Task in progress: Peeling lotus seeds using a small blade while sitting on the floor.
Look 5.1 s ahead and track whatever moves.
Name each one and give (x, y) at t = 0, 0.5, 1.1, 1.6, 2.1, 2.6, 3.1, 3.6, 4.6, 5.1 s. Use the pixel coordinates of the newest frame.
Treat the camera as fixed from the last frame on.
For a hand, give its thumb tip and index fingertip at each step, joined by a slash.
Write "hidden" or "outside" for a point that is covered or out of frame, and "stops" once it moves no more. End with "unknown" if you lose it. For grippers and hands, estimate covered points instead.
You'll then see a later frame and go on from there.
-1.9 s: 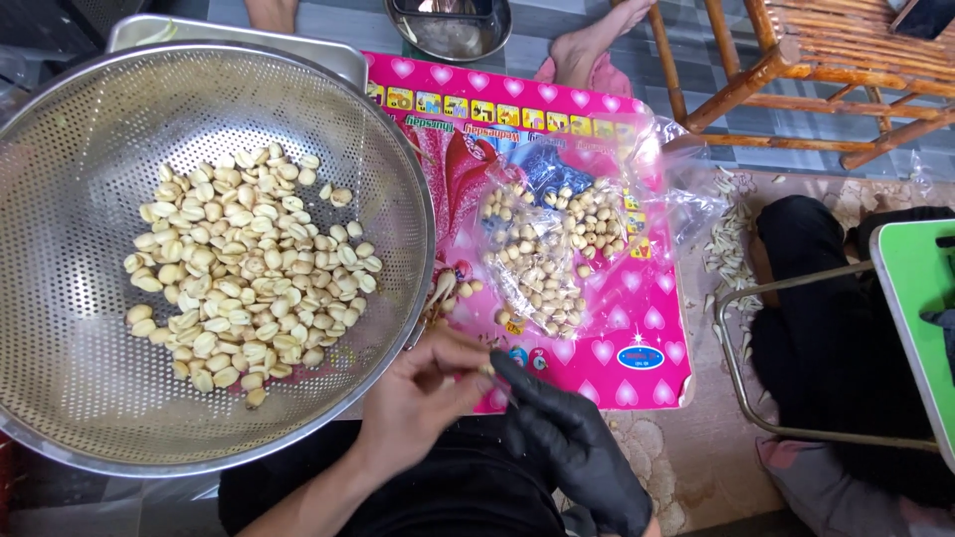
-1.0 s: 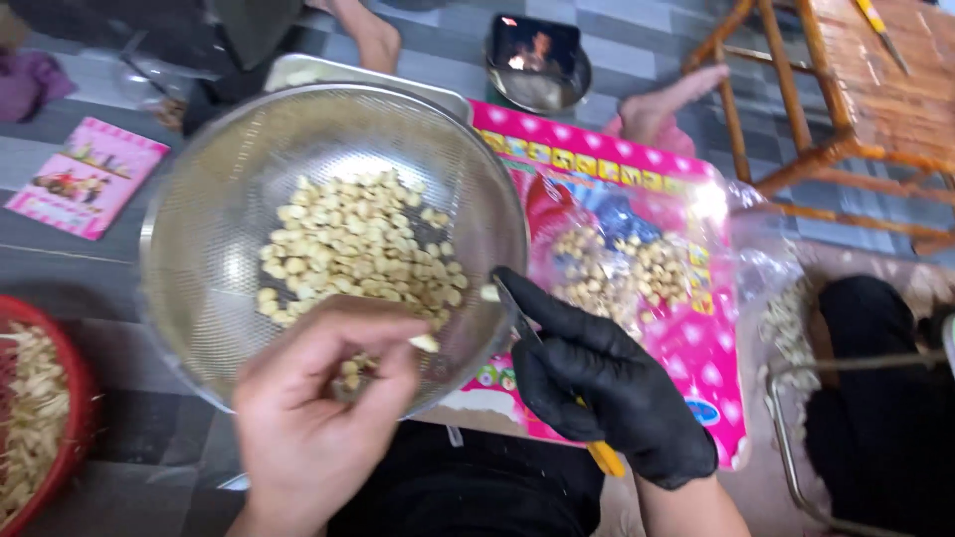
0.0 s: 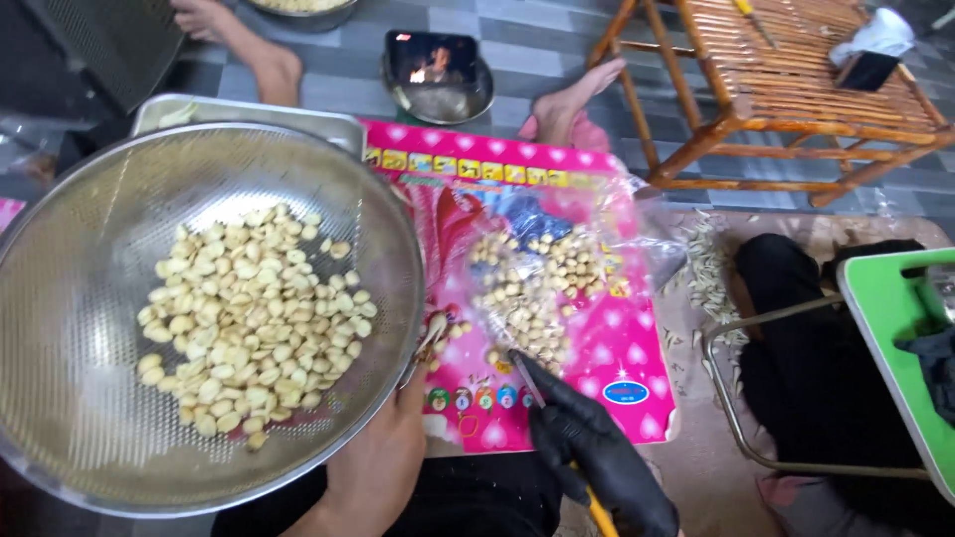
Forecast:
small knife with yellow handle: (564, 447) (536, 443) (527, 444) (517, 424) (517, 423) (525, 446) (567, 414) (509, 431) (560, 433) (533, 435)
lotus seed: hidden (482, 374) (476, 368) (481, 371) (485, 382) (493, 405) (516, 378) hidden hidden hidden
lotus seed: hidden hidden hidden hidden hidden hidden hidden hidden (504, 358) (482, 358)
left hand: (410, 404)/(419, 360) (481, 383)/(479, 375) (470, 373)/(479, 360) (476, 385)/(482, 364) (486, 398)/(483, 375) (492, 429)/(498, 396) (508, 403)/(516, 367) (303, 363)/(271, 313) (500, 369)/(509, 353) (474, 364)/(481, 351)
right hand: (543, 420)/(517, 366) (524, 418)/(494, 371) (513, 422)/(494, 364) (515, 427)/(493, 372) (519, 434)/(499, 380) (532, 459)/(507, 412) (574, 428)/(544, 366) (478, 380)/(452, 305) (549, 410)/(516, 361) (519, 414)/(495, 355)

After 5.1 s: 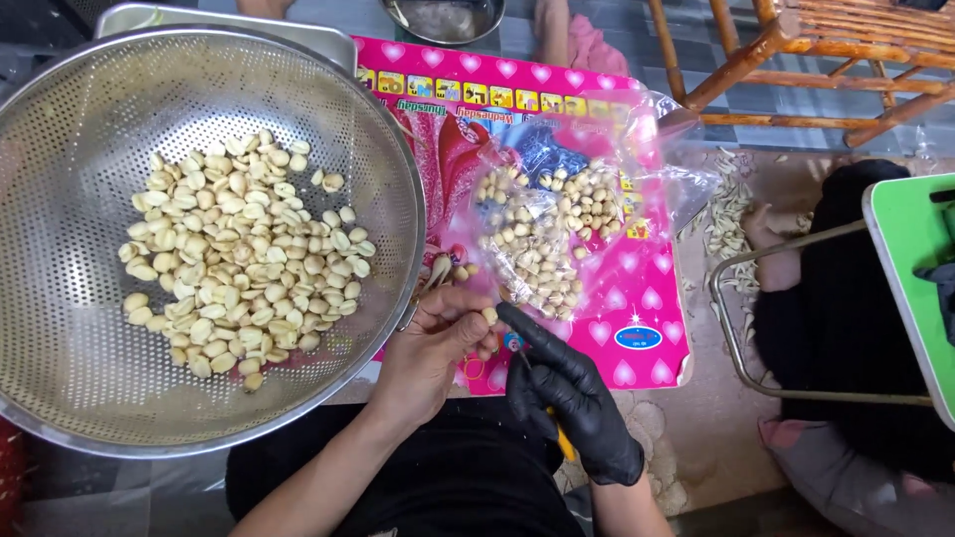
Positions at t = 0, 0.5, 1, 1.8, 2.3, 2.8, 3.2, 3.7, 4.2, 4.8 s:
small knife with yellow handle: (542, 395) (525, 359) (533, 369) (545, 371) (601, 377) (569, 392) (558, 382) (534, 376) (522, 374) (512, 375)
lotus seed: (489, 315) (495, 317) (501, 324) (510, 322) hidden hidden hidden hidden hidden hidden
lotus seed: hidden hidden hidden hidden hidden hidden hidden (492, 303) (487, 316) (477, 317)
left hand: (481, 322)/(488, 308) (487, 324)/(493, 309) (498, 341)/(504, 317) (496, 322)/(517, 301) (296, 358)/(316, 358) (450, 302)/(446, 256) (464, 316)/(468, 305) (488, 320)/(495, 297) (486, 330)/(480, 298) (480, 336)/(469, 310)
right hand: (528, 375)/(503, 312) (525, 374)/(508, 316) (536, 376)/(513, 328) (546, 376)/(523, 328) (591, 348)/(565, 286) (553, 361)/(524, 311) (549, 367)/(513, 316) (525, 367)/(508, 301) (517, 374)/(500, 309) (504, 372)/(487, 317)

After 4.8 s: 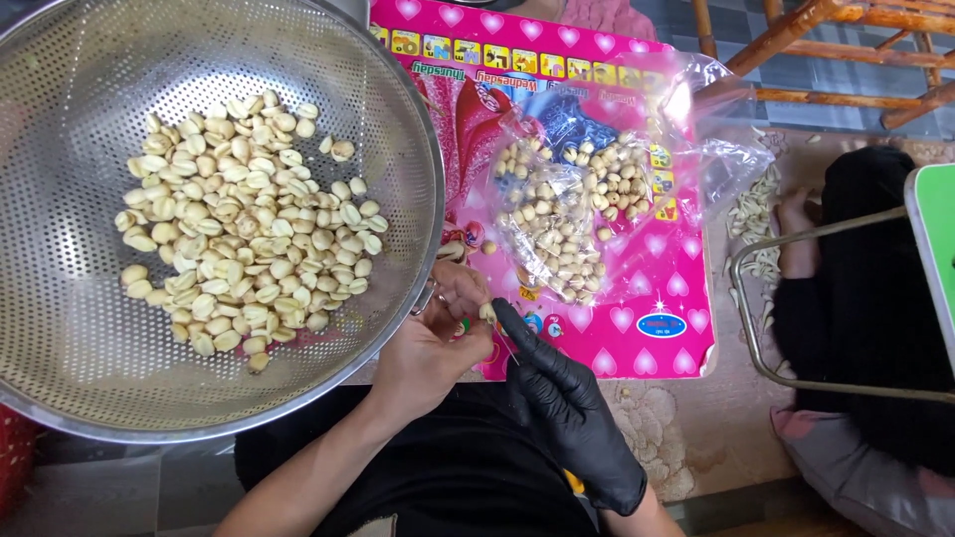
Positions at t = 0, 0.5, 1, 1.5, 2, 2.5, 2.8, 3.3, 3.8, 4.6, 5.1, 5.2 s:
small knife with yellow handle: (522, 376) (516, 382) (544, 392) (574, 372) (573, 369) (559, 380) (558, 389) (559, 389) (547, 377) (555, 391) (558, 375) (559, 373)
lotus seed: (486, 312) (480, 307) (507, 296) hidden hidden hidden hidden hidden hidden hidden hidden hidden
lotus seed: hidden hidden hidden hidden hidden (505, 306) (509, 322) (514, 319) (507, 317) (484, 335) hidden hidden
left hand: (489, 332)/(478, 305) (492, 322)/(479, 295) (479, 307)/(494, 278) (470, 274)/(473, 242) (512, 310)/(514, 286) (505, 323)/(499, 308) (516, 342)/(503, 329) (513, 336)/(505, 322) (505, 340)/(501, 322) (483, 309)/(502, 322) (256, 261)/(221, 290) (299, 263)/(260, 240)
right hand: (513, 372)/(497, 310) (508, 371)/(496, 305) (533, 355)/(518, 292) (567, 330)/(549, 271) (569, 330)/(548, 273) (547, 358)/(521, 309) (547, 372)/(518, 317) (544, 370)/(520, 309) (537, 368)/(516, 310) (547, 362)/(519, 301) (547, 356)/(517, 310) (551, 353)/(522, 306)

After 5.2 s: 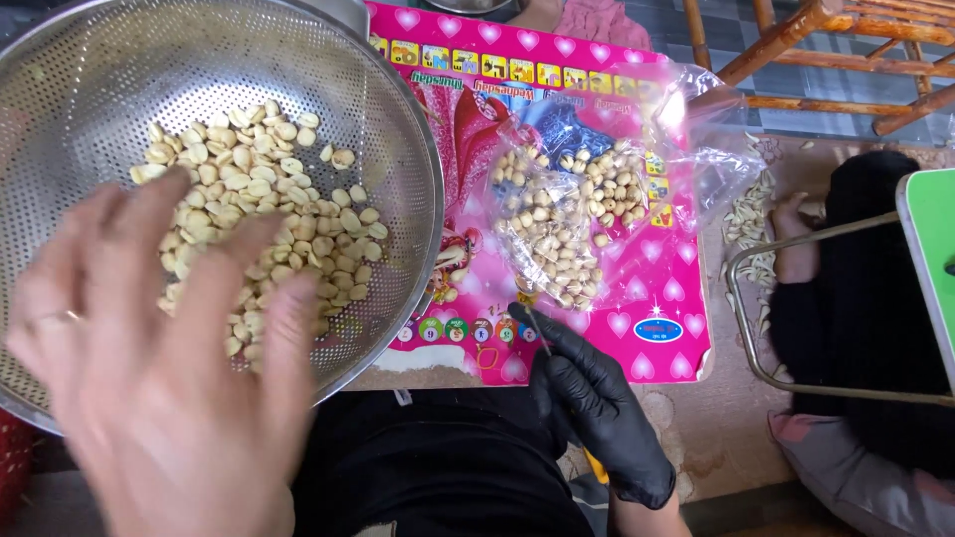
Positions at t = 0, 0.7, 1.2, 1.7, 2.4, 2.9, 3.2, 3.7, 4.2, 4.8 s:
small knife with yellow handle: (558, 380) (607, 377) (641, 231) (674, 324) (662, 325) (699, 311) (710, 189) (702, 226) (707, 312) (617, 335)
clear plastic bag of lotus seeds: (570, 213) (570, 213) (578, 211) (600, 208) (599, 229) (595, 233) (593, 215) (588, 216) (598, 227) (597, 189)
handful of lotus seeds: hidden hidden hidden hidden hidden hidden hidden hidden (638, 163) (508, 290)
left hand: (310, 272)/(274, 249) (505, 399)/(524, 376) (501, 399)/(523, 366) (598, 255)/(608, 256) (612, 300)/(613, 220) (638, 298)/(636, 246) (623, 230)/(639, 207) (639, 185)/(637, 188) (644, 177)/(654, 164) (505, 306)/(526, 299)
right hand: (551, 361)/(522, 315) (603, 341)/(580, 286) (627, 228)/(633, 208) (657, 290)/(655, 259) (644, 284)/(638, 250) (660, 300)/(653, 291) (674, 206)/(712, 138) (670, 224)/(668, 184) (678, 283)/(660, 250) (573, 294)/(556, 335)

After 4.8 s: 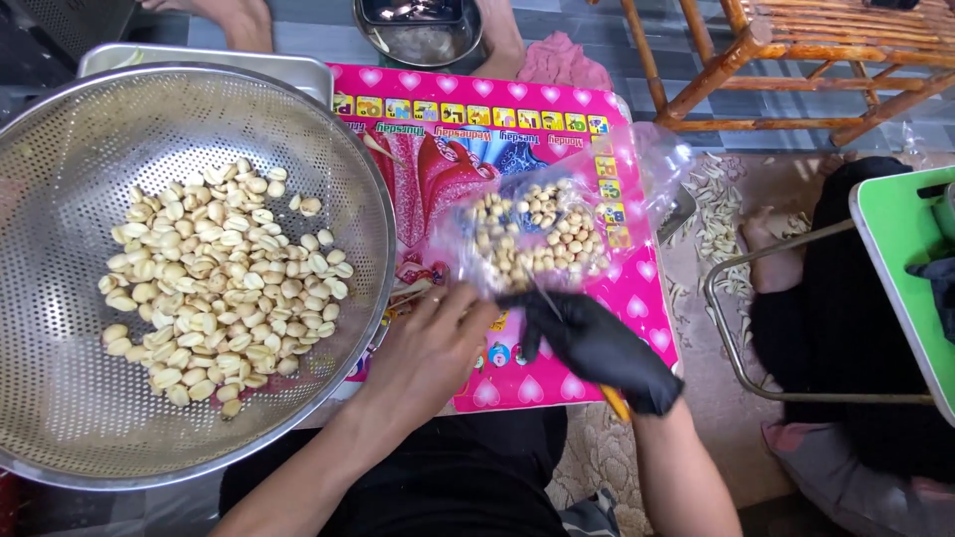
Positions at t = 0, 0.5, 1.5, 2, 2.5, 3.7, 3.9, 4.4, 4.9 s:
small knife with yellow handle: (575, 343) (584, 342) (533, 387) (492, 391) (518, 400) (535, 302) (564, 350) (539, 374) (521, 377)
handful of lotus seeds: (470, 310) (456, 318) (442, 305) stops
lotus seed: hidden hidden hidden hidden hidden (518, 311) (520, 345) (499, 341) (494, 343)
left hand: (470, 325)/(487, 317) (494, 335)/(491, 313) (460, 348)/(462, 325) (458, 359)/(460, 331) (451, 354)/(455, 323) (453, 393)/(452, 387) (511, 371)/(514, 340) (498, 354)/(500, 334) (492, 358)/(492, 338)
right hand: (530, 308)/(518, 349) (550, 308)/(525, 290) (521, 385)/(507, 317) (488, 392)/(470, 333) (509, 382)/(487, 326) (520, 325)/(530, 309) (537, 349)/(522, 342) (544, 372)/(514, 319) (524, 385)/(507, 335)

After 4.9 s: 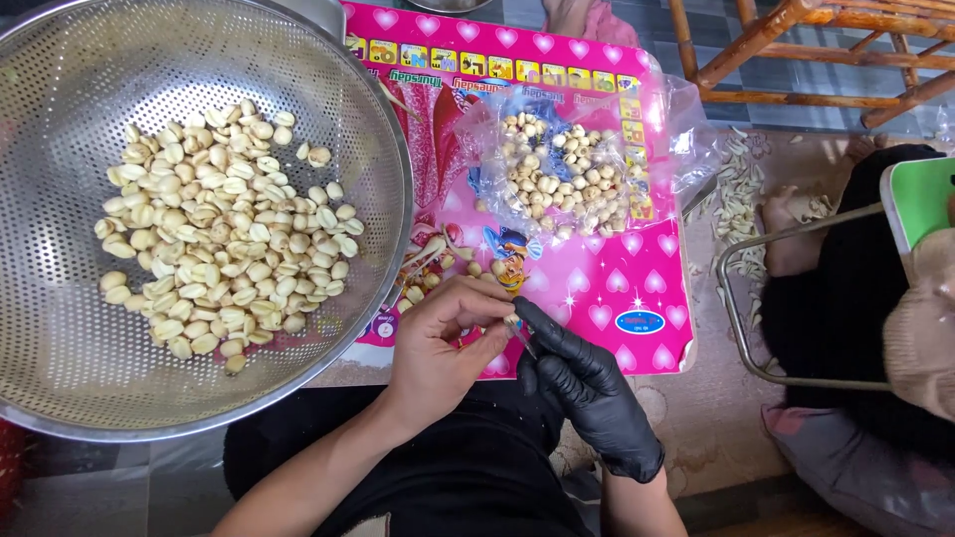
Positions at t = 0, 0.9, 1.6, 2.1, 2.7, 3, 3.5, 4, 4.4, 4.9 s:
small knife with yellow handle: (534, 355) (568, 360) (540, 358) (541, 358) (592, 376) (583, 314) (511, 263) (592, 338) (574, 340) (576, 331)
left hand: (507, 334)/(509, 314) (506, 328)/(514, 305) (498, 318)/(513, 305) (504, 320)/(508, 303) (517, 366)/(507, 364) (280, 397)/(233, 407) (510, 394)/(515, 378) (532, 359)/(543, 346) (530, 365)/(530, 357) (530, 357)/(527, 357)
right hand: (538, 364)/(522, 311) (565, 342)/(541, 299) (544, 370)/(531, 309) (546, 364)/(526, 308) (583, 335)/(568, 282) (561, 325)/(564, 314) (512, 284)/(511, 240) (556, 364)/(545, 347) (545, 366)/(539, 348) (547, 349)/(540, 339)

